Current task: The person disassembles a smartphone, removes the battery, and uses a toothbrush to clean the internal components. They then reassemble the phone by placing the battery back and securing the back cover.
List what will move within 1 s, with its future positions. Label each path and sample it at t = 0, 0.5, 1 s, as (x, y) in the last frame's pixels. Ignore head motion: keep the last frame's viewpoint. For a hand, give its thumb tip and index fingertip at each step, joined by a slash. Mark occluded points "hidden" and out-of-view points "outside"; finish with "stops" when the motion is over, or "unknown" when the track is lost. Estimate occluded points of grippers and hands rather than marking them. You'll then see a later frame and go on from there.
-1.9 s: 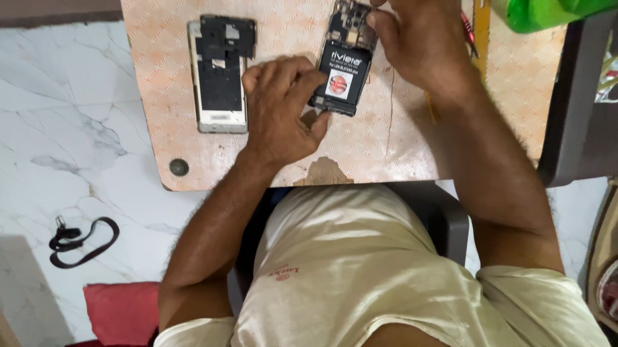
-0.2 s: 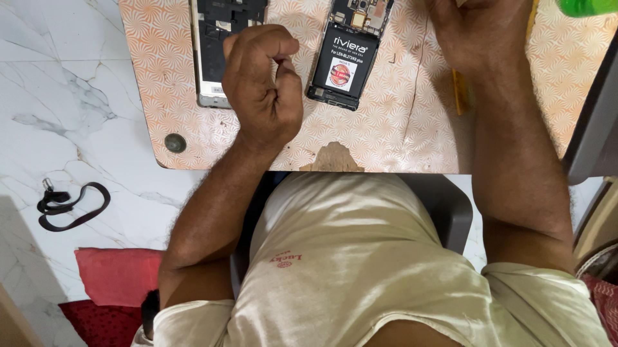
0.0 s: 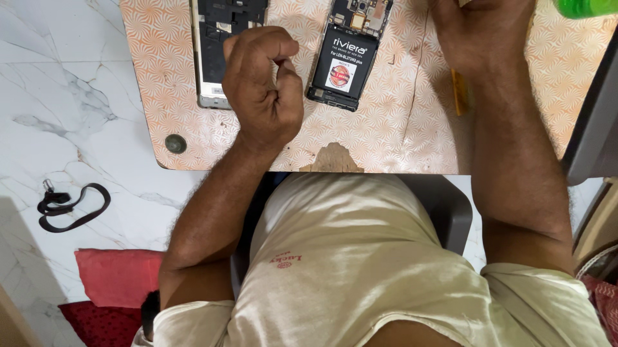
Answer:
left hand: (282, 66)/(293, 49) (284, 64)/(292, 49) (310, 75)/(308, 48)
right hand: outside/(443, 6) outside/(458, 3) unknown

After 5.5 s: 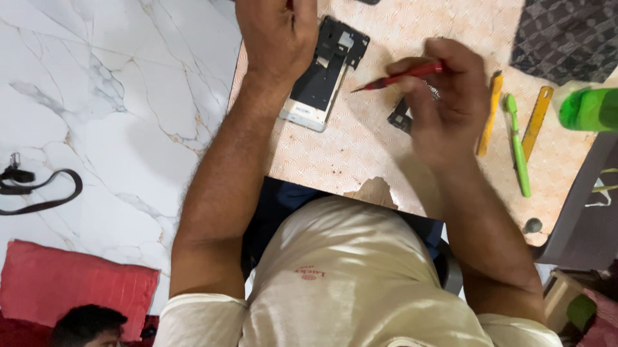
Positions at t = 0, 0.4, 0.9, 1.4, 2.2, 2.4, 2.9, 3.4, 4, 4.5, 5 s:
opened smartphone with battery: (410, 106) (410, 106) (410, 106) (410, 106) (447, 93) (445, 94) (456, 91) (468, 103) (476, 103) (471, 99) (472, 101)
red screwdriver: (401, 77) (511, 53) (575, 63) (538, 51) (486, 64) (494, 57) (517, 53) (551, 85) (566, 97) (563, 91) (560, 92)
left hand: outside outside outside outside (406, 135)/(416, 97) (406, 137)/(417, 100) (413, 136)/(427, 94) (459, 107)/(452, 36) (493, 101)/(502, 83) (486, 101)/(490, 80) (488, 104)/(489, 79)
right hand: (407, 76)/(432, 46) (526, 52)/(563, 20) outside/(608, 24) (518, 52)/(521, 51) (475, 69)/(479, 67) (468, 73)/(484, 66) (479, 75)/(496, 60) (497, 86)/(519, 65) (503, 101)/(525, 78) (522, 89)/(510, 80) (519, 87)/(508, 82)

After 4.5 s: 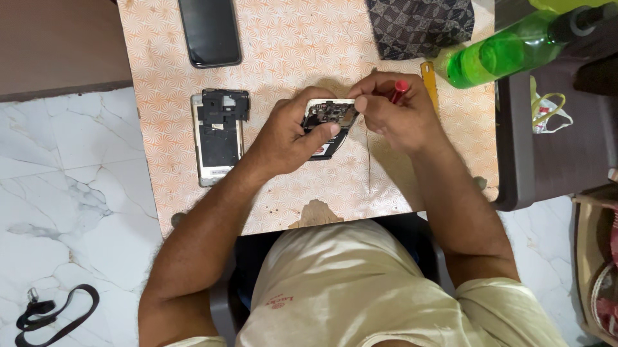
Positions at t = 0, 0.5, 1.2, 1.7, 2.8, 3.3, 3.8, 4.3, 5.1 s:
red screwdriver: (398, 93) (398, 93) (396, 96) (390, 108) (388, 100) (392, 95) (389, 95) (389, 95) (383, 104)
left hand: (338, 126)/(336, 107) (340, 128)/(335, 107) (340, 130)/(337, 110) (339, 127)/(335, 108) (339, 127)/(334, 108) (319, 115)/(334, 100) (313, 113)/(330, 92) (318, 114)/(328, 94) (320, 116)/(319, 109)
right hand: (364, 104)/(356, 99) (363, 102)/(356, 100) (360, 106)/(355, 104) (360, 101)/(353, 99) (348, 121)/(345, 99) (349, 116)/(349, 97) (346, 114)/(347, 93) (347, 115)/(347, 91) (344, 120)/(341, 100)

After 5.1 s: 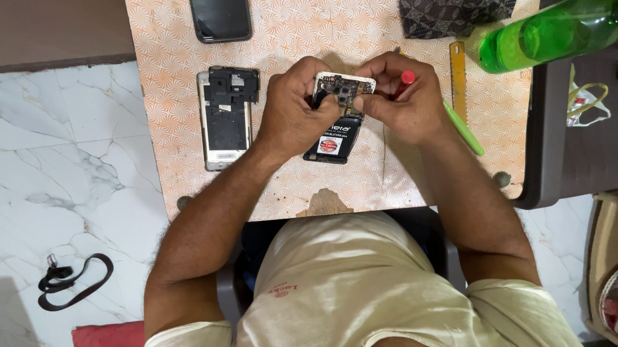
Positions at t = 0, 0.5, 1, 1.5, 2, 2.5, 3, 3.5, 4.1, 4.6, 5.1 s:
red screwdriver: (404, 84) (403, 81) (400, 85) (400, 85) (394, 86) (394, 85) (392, 132) (392, 139) stops
green toothbrush: (456, 120) (456, 120) (456, 120) (456, 120) (456, 120) (456, 120) (456, 120) (440, 105) (395, 108) (371, 101) (360, 109)
left hand: (333, 96)/(332, 88) (331, 88)/(331, 87) (333, 89)/(329, 90) (334, 90)/(331, 88) (342, 93)/(334, 91) (336, 97)/(334, 86) (331, 87)/(331, 57) (332, 101)/(326, 52) (337, 98)/(336, 84) stops
right hand: (358, 100)/(357, 78) (359, 100)/(358, 76) (357, 98)/(355, 80) (355, 97)/(356, 83) (354, 99)/(356, 85) (353, 95)/(356, 85) (390, 137)/(390, 126) (413, 133)/(415, 128) (408, 118)/(403, 100) (386, 124)/(375, 95) (384, 123)/(373, 94)

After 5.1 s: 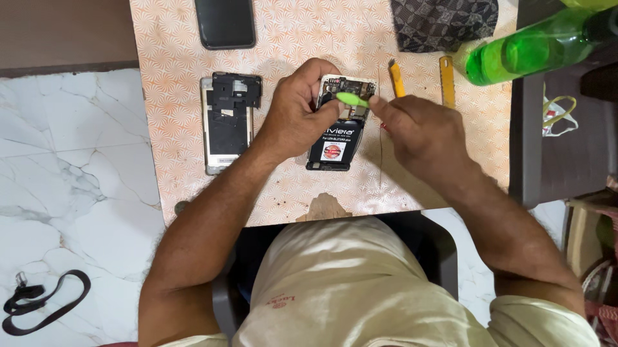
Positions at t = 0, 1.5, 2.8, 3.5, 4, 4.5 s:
green toothbrush: (367, 104) (368, 101) (372, 103) (368, 102) (372, 99) (381, 97)
right hand: (384, 121)/(377, 92) (392, 111)/(380, 92) (394, 110)/(386, 94) (389, 111)/(375, 93) (392, 112)/(380, 96) (401, 109)/(391, 93)

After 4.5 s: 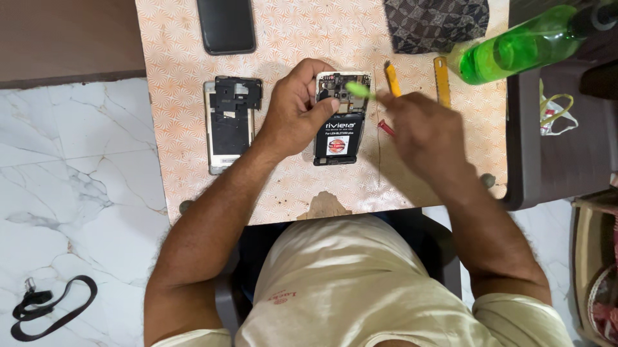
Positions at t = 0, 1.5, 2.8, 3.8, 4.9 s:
green toothbrush: (374, 96) (391, 90) (355, 93) (366, 84) (374, 93)
left hand: (335, 99)/(338, 76) (336, 97)/(336, 80) (340, 99)/(340, 81) (333, 103)/(342, 71) (330, 106)/(343, 63)
right hand: (394, 108)/(384, 94) (406, 101)/(396, 89) (377, 103)/(361, 84) (385, 96)/(371, 79) (389, 103)/(377, 92)

